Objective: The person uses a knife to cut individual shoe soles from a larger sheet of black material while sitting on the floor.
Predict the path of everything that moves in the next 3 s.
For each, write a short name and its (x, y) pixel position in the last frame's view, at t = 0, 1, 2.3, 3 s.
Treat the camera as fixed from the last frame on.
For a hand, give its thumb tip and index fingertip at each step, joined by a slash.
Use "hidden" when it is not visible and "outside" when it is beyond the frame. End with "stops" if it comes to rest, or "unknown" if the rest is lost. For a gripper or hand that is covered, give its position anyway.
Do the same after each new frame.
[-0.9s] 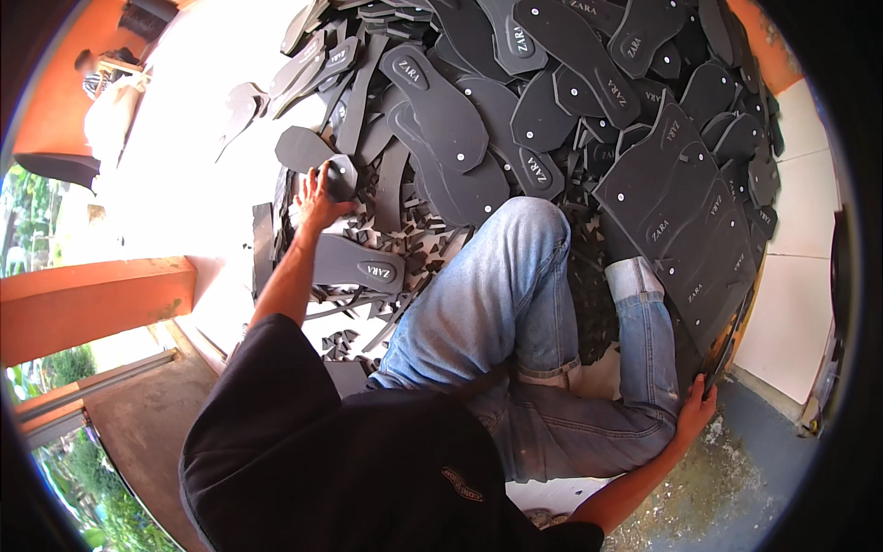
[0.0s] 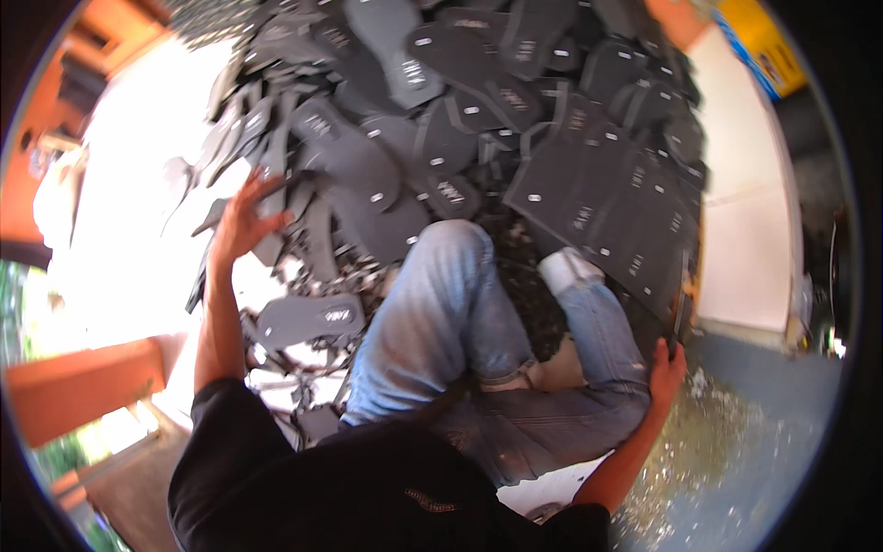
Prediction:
large black sheet of ZARA soles: (607, 207) (593, 164) (607, 195) (613, 167)
knife with dark handle: (677, 328) (666, 415) (573, 434) hidden
left hand: (289, 221)/(279, 173) (498, 174)/(496, 165) (524, 203)/(511, 196) (559, 94)/(550, 106)
right hand: (664, 339)/(664, 347) (642, 421)/(636, 426) (571, 430)/(569, 434) (567, 424)/(581, 424)

